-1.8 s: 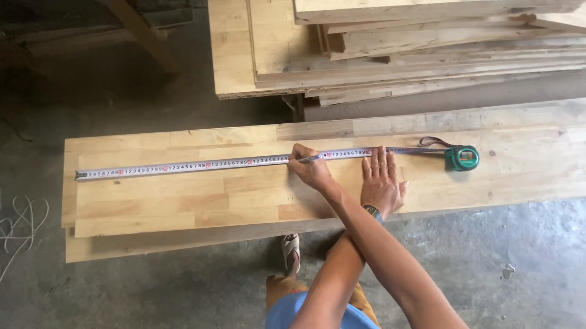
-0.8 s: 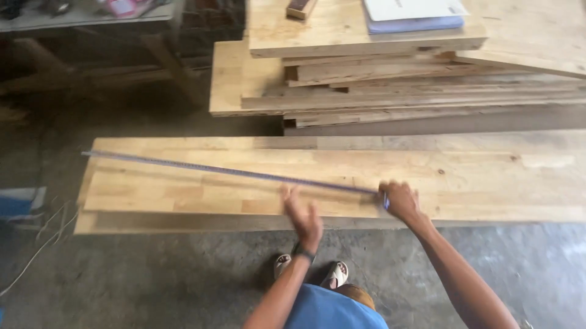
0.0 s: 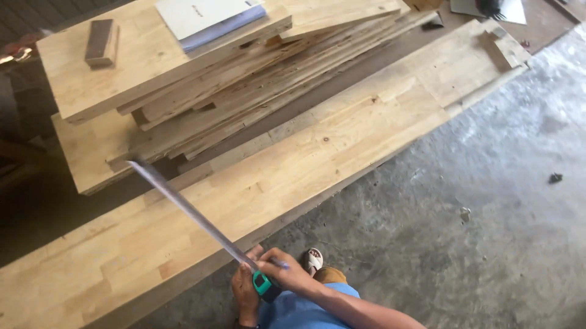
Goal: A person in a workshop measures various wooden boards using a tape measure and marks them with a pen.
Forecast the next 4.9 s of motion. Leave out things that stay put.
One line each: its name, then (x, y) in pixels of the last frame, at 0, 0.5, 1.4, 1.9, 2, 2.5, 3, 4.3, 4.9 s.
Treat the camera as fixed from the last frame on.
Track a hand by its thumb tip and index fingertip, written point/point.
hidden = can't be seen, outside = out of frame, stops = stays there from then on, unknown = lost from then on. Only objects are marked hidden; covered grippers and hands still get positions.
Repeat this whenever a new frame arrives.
green and black tape measure: (266, 286) (229, 282) (189, 221) (188, 220) (191, 219) (138, 247) (110, 261) (117, 265) (115, 266)
blue and white pen: (278, 264) (324, 232) (313, 165) (311, 144) (310, 144) (317, 140) stops
left hand: (242, 264)/(258, 252) (237, 249)/(239, 258) (204, 196)/(206, 207) (204, 196)/(205, 205) (206, 197)/(208, 199) (164, 220)/(165, 225) (143, 231)/(121, 244) (147, 237)/(125, 248) (141, 241)/(122, 247)
right hand: (258, 264)/(262, 264) (339, 227)/(321, 207) (304, 167)/(299, 152) (295, 142)/(305, 136) (294, 143)/(305, 136) (306, 142)/(313, 133) (306, 138)/(310, 132) (309, 138)/(310, 133) (308, 134)/(313, 127)

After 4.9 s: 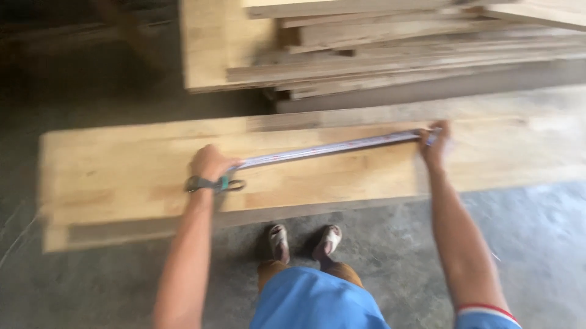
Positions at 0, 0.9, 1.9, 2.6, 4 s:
green and black tape measure: (222, 181) (211, 182) (206, 183) (220, 184) (219, 184)
blue and white pen: (432, 137) (417, 166) (392, 178) (399, 172) (405, 170)
left hand: (244, 165)/(220, 161) (239, 162)/(219, 178) (234, 162)/(214, 172) (249, 172)/(220, 165) (246, 170)/(221, 165)
right hand: (426, 128)/(437, 123) (420, 157)/(424, 143) (403, 166)/(399, 156) (394, 164)/(407, 152) (399, 162)/(409, 153)

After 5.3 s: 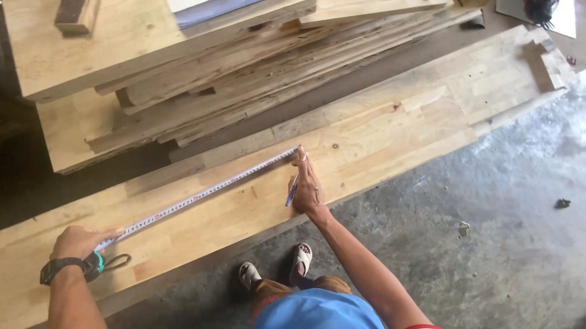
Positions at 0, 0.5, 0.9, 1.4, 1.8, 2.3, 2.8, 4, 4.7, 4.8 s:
blue and white pen: (293, 187) (327, 164) (311, 136) (308, 161) (307, 180) (295, 182) (298, 181) (312, 176) (309, 177) (314, 174)
left hand: (124, 229)/(108, 251) (123, 229)/(102, 252) (122, 231)/(104, 252) (120, 233)/(103, 253) (121, 231)/(99, 252) (117, 240)/(96, 236) (118, 238)/(99, 233) (120, 232)/(97, 252) stops
right hand: (295, 175)/(304, 148) (322, 145)/(323, 146) (300, 131)/(302, 129) (300, 151)/(303, 148) (304, 169)/(301, 163) (296, 171)/(298, 148) (301, 167)/(298, 163) (313, 162)/(313, 158) (324, 161)/(323, 141) (318, 165)/(322, 143)

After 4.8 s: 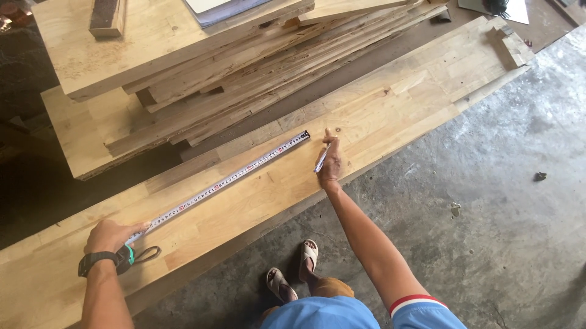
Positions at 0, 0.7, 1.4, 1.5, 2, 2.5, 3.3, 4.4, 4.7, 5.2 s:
green and black tape measure: (124, 258) (124, 258) (128, 255) (130, 253) (147, 272) (183, 254) (302, 163) outside outside outside
blue and white pen: (322, 158) (307, 165) (304, 164) (303, 164) (304, 166) (333, 238) (388, 264) (233, 242) (204, 249) (197, 252)
left hand: (149, 223)/(135, 244) (150, 224)/(133, 245) (150, 229)/(128, 230) (149, 229)/(129, 230) (151, 241)/(154, 246) (206, 221)/(199, 237) (322, 139)/(311, 156) outside outside outside
right hand: (325, 150)/(326, 129) (308, 151)/(307, 129) (304, 154)/(303, 130) (304, 153)/(303, 130) (305, 159)/(305, 140) (327, 223)/(330, 217) (387, 258)/(390, 255) (228, 235)/(231, 224) (197, 241)/(208, 227) (189, 247)/(200, 233)

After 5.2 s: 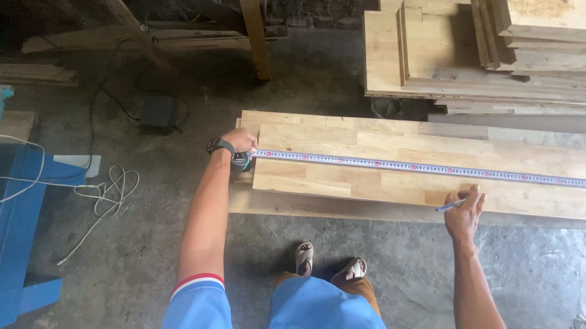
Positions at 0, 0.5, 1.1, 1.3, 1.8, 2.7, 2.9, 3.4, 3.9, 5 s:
green and black tape measure: (241, 159) (245, 159) (245, 158) (246, 159) (240, 165) (233, 165) (230, 162) (228, 157) (236, 162) (233, 163)
blue and white pen: (451, 205) (451, 205) (451, 204) (450, 205) (450, 204) (442, 201) (435, 200) (432, 197) (434, 198) (442, 189)
left hand: (251, 152)/(256, 154) (253, 148)/(255, 152) (254, 145)/(256, 152) (254, 146)/(257, 151) (250, 161)/(254, 162) (249, 148)/(249, 153) (248, 146)/(244, 156) (242, 148)/(240, 158) (248, 153)/(250, 152) (245, 148)/(240, 155)
right hand: (450, 196)/(463, 191) (450, 196)/(461, 194) (450, 195)/(461, 194) (450, 194)/(461, 193) (448, 193)/(461, 191) (447, 199)/(450, 188) (444, 198)/(461, 187) (442, 195)/(455, 178) (439, 192)/(455, 182) (441, 188)/(451, 182)

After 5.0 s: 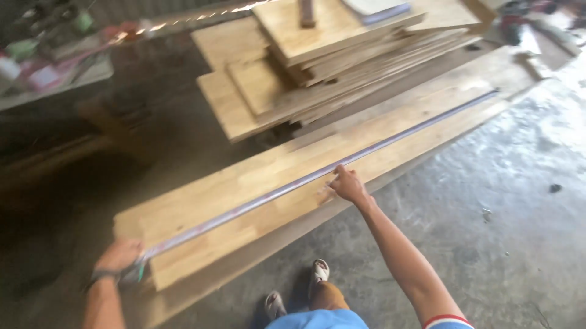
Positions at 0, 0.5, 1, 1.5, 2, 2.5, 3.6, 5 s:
green and black tape measure: (134, 271) (225, 229) (286, 202) (141, 272) (138, 277) (135, 279) (132, 280) (127, 278)
blue and white pen: (331, 183) (396, 30) (359, 21) (364, 104) (312, 182) (315, 180) (315, 180) (309, 184)
right hand: (330, 183)/(335, 174) (381, 17)/(388, 35) (353, 24)/(385, 32) (372, 95)/(365, 98) (309, 176)/(324, 159) (315, 172)/(327, 162) stops

